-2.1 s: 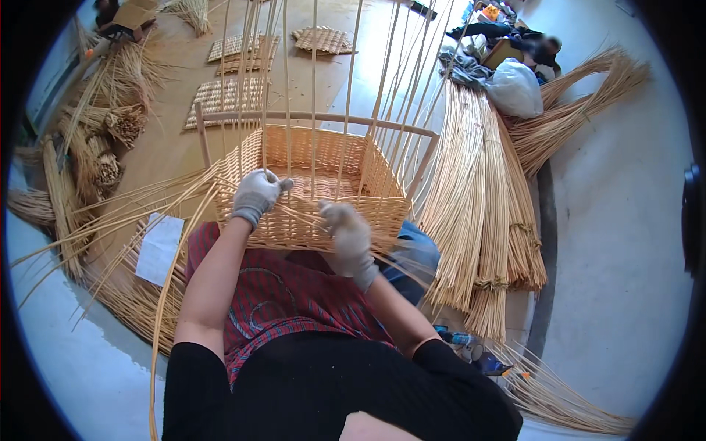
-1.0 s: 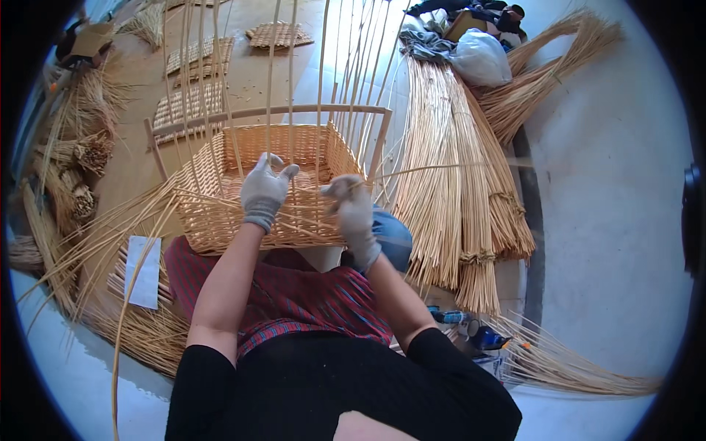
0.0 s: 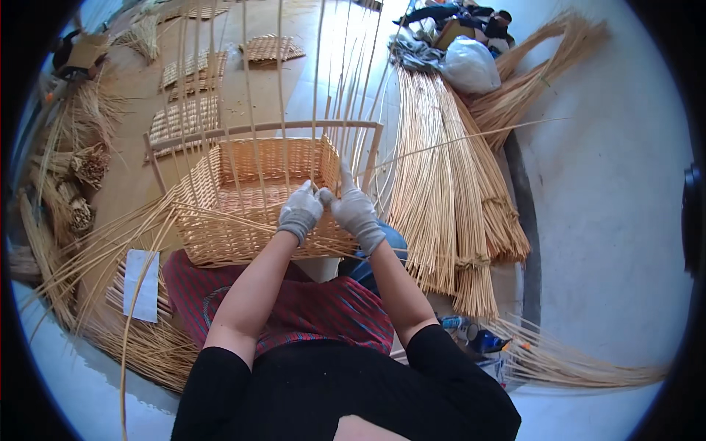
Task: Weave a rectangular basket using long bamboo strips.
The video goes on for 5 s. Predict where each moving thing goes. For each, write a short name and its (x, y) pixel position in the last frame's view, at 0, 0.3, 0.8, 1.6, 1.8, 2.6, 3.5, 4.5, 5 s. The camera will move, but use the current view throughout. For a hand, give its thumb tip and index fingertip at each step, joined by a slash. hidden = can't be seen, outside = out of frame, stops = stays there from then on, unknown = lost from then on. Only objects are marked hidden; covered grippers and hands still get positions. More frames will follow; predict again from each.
left hand: (325, 190)/(314, 193) (331, 191)/(319, 199) (279, 220)/(277, 209) (203, 216)/(203, 196) (212, 205)/(211, 188) (223, 198)/(217, 199) (259, 194)/(257, 207) (299, 189)/(292, 197) (336, 216)/(343, 179)
right hand: (329, 192)/(346, 168) (334, 202)/(348, 177) (302, 217)/(308, 190) (238, 244)/(246, 227) (264, 219)/(258, 219) (263, 194)/(268, 176) (268, 161)/(261, 122) (310, 154)/(318, 121) (388, 187)/(390, 183)

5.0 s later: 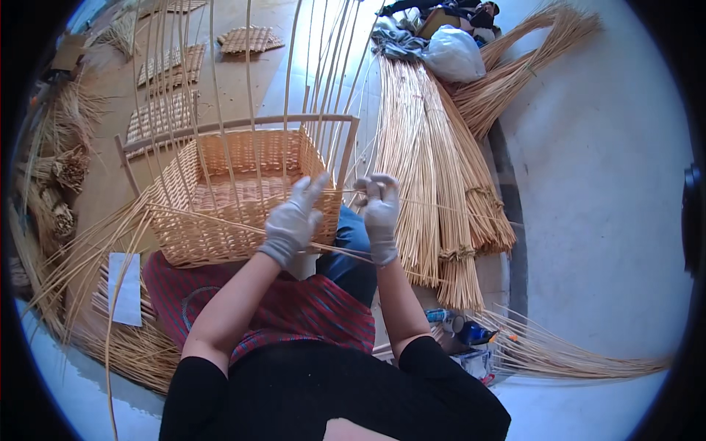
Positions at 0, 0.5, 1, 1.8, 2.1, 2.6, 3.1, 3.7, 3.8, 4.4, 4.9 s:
rectangular woven basket with loose bamboo strips: (243, 198) (248, 194) (239, 200) (242, 195) (244, 196) (239, 199) (248, 193) (235, 192) (239, 193) (233, 196) (230, 193)
left hand: (316, 213)/(322, 174) (309, 210)/(331, 185) (312, 217)/(319, 189) (158, 254)/(168, 252) (162, 249)/(171, 244) (155, 242)/(162, 234) (168, 248)/(171, 238) (111, 216)/(118, 198) (117, 212)/(125, 198) (173, 218)/(161, 183) (172, 205)/(163, 185)
right hand: (369, 182)/(371, 178) (348, 149)/(344, 135) (433, 164)/(427, 171) (142, 300)/(119, 272) (126, 287)/(103, 259) (137, 284)/(133, 267) (142, 284)/(150, 277) (157, 281)/(168, 278) (193, 197)/(194, 223) (250, 188)/(248, 181) (150, 130)/(144, 114)

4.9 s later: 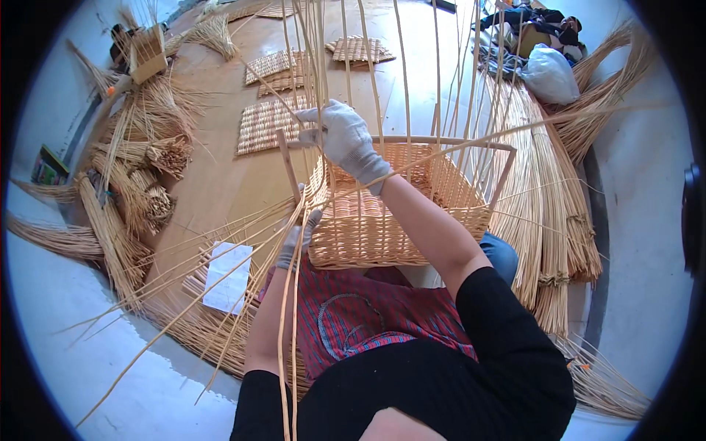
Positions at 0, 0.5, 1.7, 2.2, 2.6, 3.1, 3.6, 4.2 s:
left hand: (322, 209)/(304, 186) (317, 211)/(308, 203) (360, 197)/(354, 182) (373, 215)/(359, 188) (372, 216)/(354, 198) (367, 204)/(351, 208) (375, 207)/(357, 203) (411, 206)/(407, 209)
right hand: (309, 130)/(302, 113) (316, 154)/(315, 100) (394, 249)/(391, 229) (404, 240)/(406, 226) (407, 247)/(405, 235) (377, 168)/(364, 130) (434, 210)/(430, 204) (449, 204)/(452, 200)

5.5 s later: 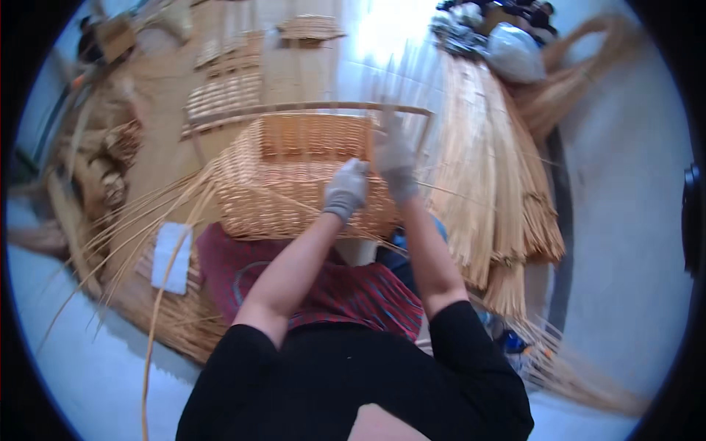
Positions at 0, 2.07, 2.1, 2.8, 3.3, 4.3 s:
left hand: (364, 166)/(356, 169) (256, 211)/(252, 182) (257, 210)/(253, 182) (243, 201)/(252, 171) (249, 199)/(258, 176) (301, 172)/(297, 177)
right hand: (382, 134)/(385, 107) (313, 174)/(309, 174) (312, 175)/(309, 175) (255, 119)/(251, 85) (322, 176)/(322, 172) (301, 127)/(293, 99)

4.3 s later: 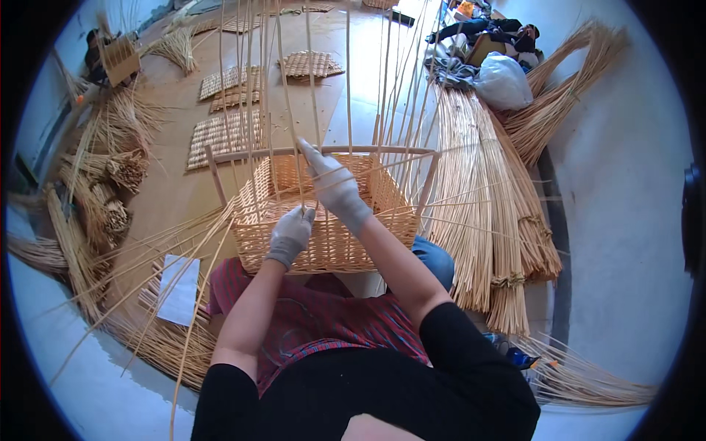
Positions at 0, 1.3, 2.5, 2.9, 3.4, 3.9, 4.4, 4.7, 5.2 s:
rectangular woven basket with loose bamboo strips: (320, 214) (331, 214) (312, 231) (314, 238) (310, 240) (310, 238) (321, 235) (308, 236) (312, 233)
left hand: (311, 210)/(306, 215) (366, 230)/(378, 212) (213, 253)/(213, 242) (228, 254)/(208, 232) (261, 251)/(248, 226) (264, 254)/(260, 240) (262, 259)/(262, 228) (273, 255)/(271, 228) (318, 248)/(319, 220)
right hand: (313, 168)/(305, 141) (483, 231)/(474, 229) (404, 209)/(420, 202) (393, 245)/(425, 228) (288, 245)/(276, 227) (280, 280)/(276, 269) (287, 215)/(285, 194) (319, 204)/(320, 187) (379, 210)/(381, 195)

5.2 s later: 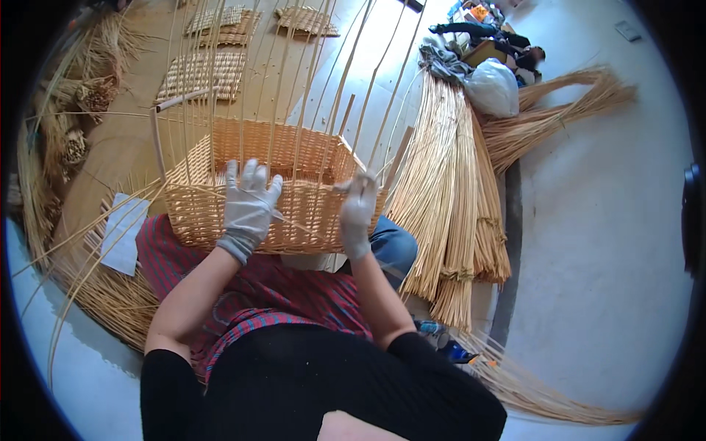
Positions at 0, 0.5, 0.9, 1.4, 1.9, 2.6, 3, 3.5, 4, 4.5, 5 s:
rectangular woven basket with loose bamboo strips: (274, 187) (283, 190) (287, 192) (291, 190) (286, 192) (288, 192) (288, 190) (283, 189) (284, 192) (274, 189) (272, 186)
left hand: (277, 205)/(285, 174) (323, 216)/(334, 182) (361, 224)/(367, 184) (351, 212)/(363, 177) (361, 264)/(373, 243) (363, 200)/(367, 187) (366, 194)/(364, 186) (364, 190)/(358, 188) (359, 181)/(360, 175) (226, 187)/(228, 171) (210, 172)/(210, 169)
right hand: (349, 177)/(355, 162) (398, 189)/(408, 180) (392, 193)/(393, 186) (390, 192)/(390, 190) (386, 196)/(387, 193) (385, 192)/(388, 188) (385, 189)/(386, 190) (372, 205)/(373, 198) (385, 216)/(382, 208) (269, 257)/(267, 242) (215, 120)/(232, 78)

